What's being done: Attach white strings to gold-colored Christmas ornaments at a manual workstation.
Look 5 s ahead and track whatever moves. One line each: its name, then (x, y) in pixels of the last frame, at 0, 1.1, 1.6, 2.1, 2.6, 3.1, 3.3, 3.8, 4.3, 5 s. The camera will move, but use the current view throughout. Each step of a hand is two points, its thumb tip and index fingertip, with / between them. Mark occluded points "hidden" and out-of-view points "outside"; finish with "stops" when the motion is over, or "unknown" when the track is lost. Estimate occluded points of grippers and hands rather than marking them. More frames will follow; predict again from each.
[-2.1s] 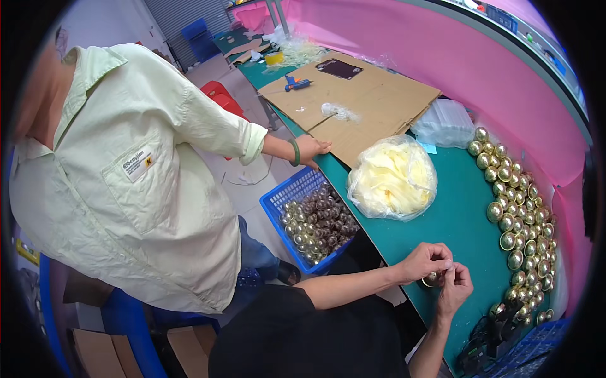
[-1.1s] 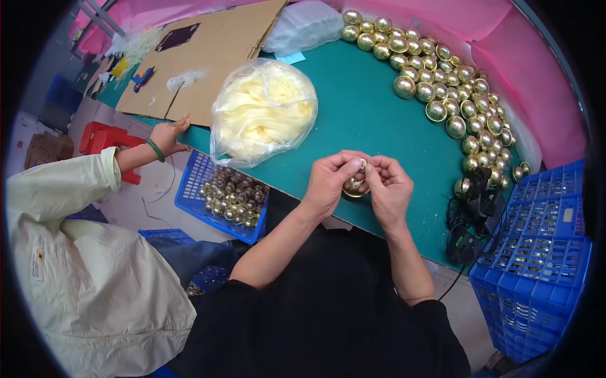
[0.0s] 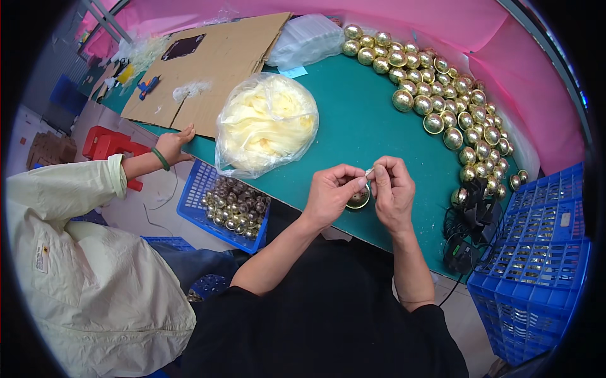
gold ball ornament: (357, 197) (254, 214) hidden hidden hidden hidden hidden hidden hidden hidden
white ribbon string: (368, 172) (241, 191) hidden hidden hidden hidden hidden hidden hidden hidden
white ribbon string: hidden hidden hidden hidden (303, 167) (326, 196) (341, 190) (343, 207) (349, 203) (377, 196)
left hand: (371, 178)/(373, 176) (249, 194)/(253, 193) (256, 196)/(254, 190) (280, 196)/(281, 191) (313, 164)/(323, 169) (336, 180)/(341, 184) (351, 198)/(354, 201) (343, 186)/(344, 182) (346, 180)/(345, 186) (395, 129)/(389, 115)
right hand: (387, 165)/(383, 166) (338, 166)/(336, 164) (306, 136)/(304, 125) (307, 134)/(308, 131) (326, 184)/(328, 182) (364, 202)/(357, 198) (356, 180)/(349, 177) (361, 185)/(357, 187) (359, 187)/(354, 189) (399, 173)/(399, 173)

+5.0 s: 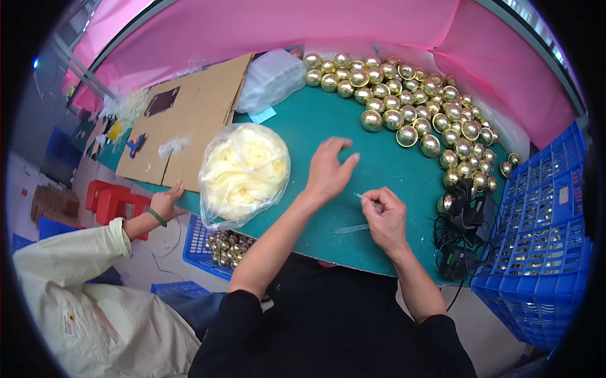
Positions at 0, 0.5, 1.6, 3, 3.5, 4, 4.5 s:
gold ball ornament: (371, 120) (361, 132) (341, 217) hidden (327, 227) stops
white ribbon string: (356, 227) (368, 226) (340, 213) (329, 210) (326, 213) (331, 211) (340, 202)
left hand: (364, 156)/(355, 144) (374, 140)/(364, 125) (347, 219)/(348, 202) (332, 214)/(335, 200) (331, 209)/(331, 194) (340, 215)/(334, 192) (335, 203)/(336, 194)
right hand: (373, 200)/(374, 200) (387, 191)/(387, 193) (355, 208)/(353, 204) (336, 214)/(334, 222) (338, 219)/(336, 222) (342, 208)/(343, 205) (368, 199)/(360, 200)

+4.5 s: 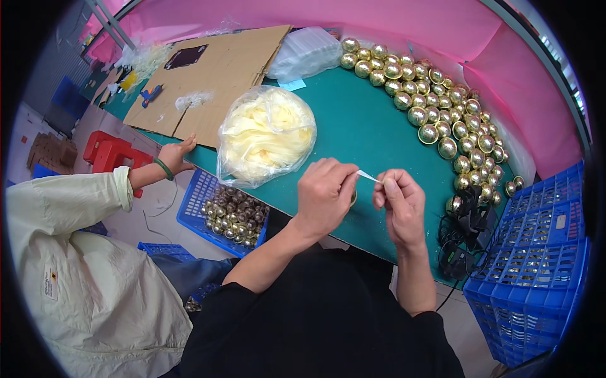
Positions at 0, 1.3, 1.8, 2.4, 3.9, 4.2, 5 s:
gold ball ornament: (352, 198) (343, 219) (346, 214) (345, 207) (314, 228) (264, 225) hidden
white ribbon string: (367, 177) (356, 198) (352, 192) (352, 190) (322, 197) (248, 203) hidden
left hand: (362, 177)/(365, 168) (364, 199)/(366, 199) (359, 194)/(360, 193) (355, 188)/(364, 185) (324, 206)/(326, 207) (256, 212)/(259, 211) (283, 208)/(283, 207)
right hand: (396, 178)/(387, 179) (370, 196)/(369, 191) (365, 195)/(363, 198) (363, 192)/(360, 188) (378, 178)/(372, 176) (355, 186)/(351, 185) (302, 162)/(301, 158)

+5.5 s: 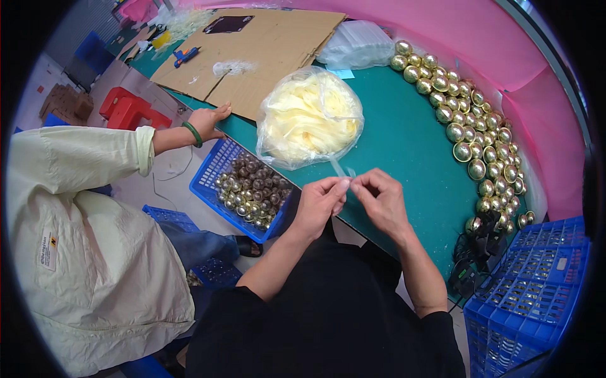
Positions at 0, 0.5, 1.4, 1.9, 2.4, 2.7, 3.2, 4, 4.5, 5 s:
gold ball ornament: (462, 151) (462, 151) (462, 151) (462, 151) (463, 159) (408, 188) (396, 198) (395, 201) (394, 187) (388, 202)
white ribbon string: (341, 173) (370, 198) (371, 215) (402, 230) (406, 238) (401, 235) (395, 235) (395, 235) (410, 213) (388, 186)
left hand: (351, 181)/(357, 183) (378, 208)/(380, 208) (380, 192)/(379, 200) (438, 168)/(436, 154) (460, 171)/(474, 156) (416, 203)/(420, 175) (404, 213)/(408, 186) (401, 188)/(400, 191) (404, 163)/(407, 166) (409, 176)/(411, 180)
right hand: (364, 186)/(365, 186) (384, 198)/(380, 192) (387, 200)/(387, 198) (433, 199)/(433, 198) (441, 210)/(439, 210) (434, 203)/(433, 204) (414, 199)/(414, 197) (408, 199)/(410, 191) (423, 217)/(419, 201) (402, 190)/(396, 190)

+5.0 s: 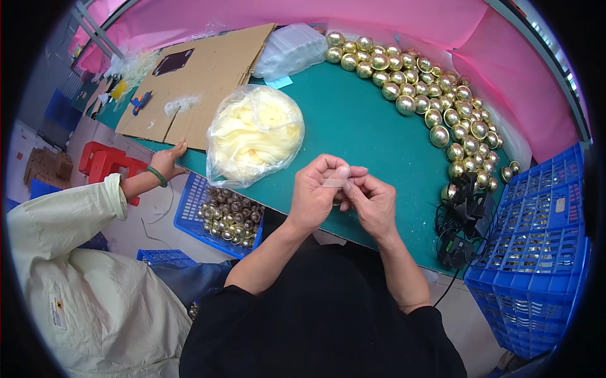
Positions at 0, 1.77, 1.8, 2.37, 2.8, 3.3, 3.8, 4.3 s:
gold ball ornament: (339, 198) (337, 196) (336, 197) (336, 199) (348, 197) (409, 180) (349, 239) (341, 209)
white ribbon string: (335, 182) (347, 192) (345, 196) (345, 195) (363, 173) (381, 195) (352, 207) (346, 191)
left hand: (352, 167)/(356, 170) (348, 181)/(345, 160) (349, 182)/(345, 160) (354, 183)/(354, 161) (358, 171)/(360, 165) (373, 215)/(381, 207) (355, 195)/(360, 191) (352, 188)/(353, 187)
right hand: (352, 183)/(347, 184) (359, 194)/(360, 187) (364, 190)/(366, 179) (361, 177)/(361, 175) (387, 175)/(384, 177) (382, 205)/(375, 179) (367, 197)/(368, 194) (359, 194)/(361, 189)

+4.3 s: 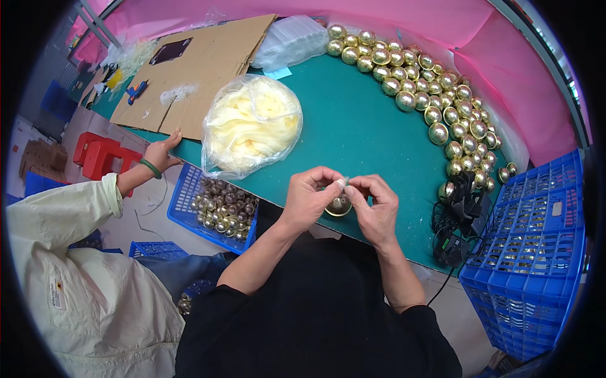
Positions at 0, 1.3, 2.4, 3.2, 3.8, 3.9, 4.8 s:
left hand: (350, 182)/(351, 181) (346, 177)/(354, 175) (349, 178)/(355, 179) (350, 180)/(360, 179) (351, 181)/(359, 177) (352, 181)/(359, 178) (359, 183)/(363, 186)
right hand: (357, 189)/(359, 184) (355, 180)/(353, 176) (356, 182)/(356, 179) (358, 185)/(359, 179) (360, 183)/(362, 175) (361, 184)/(364, 175) (368, 180)/(369, 180)

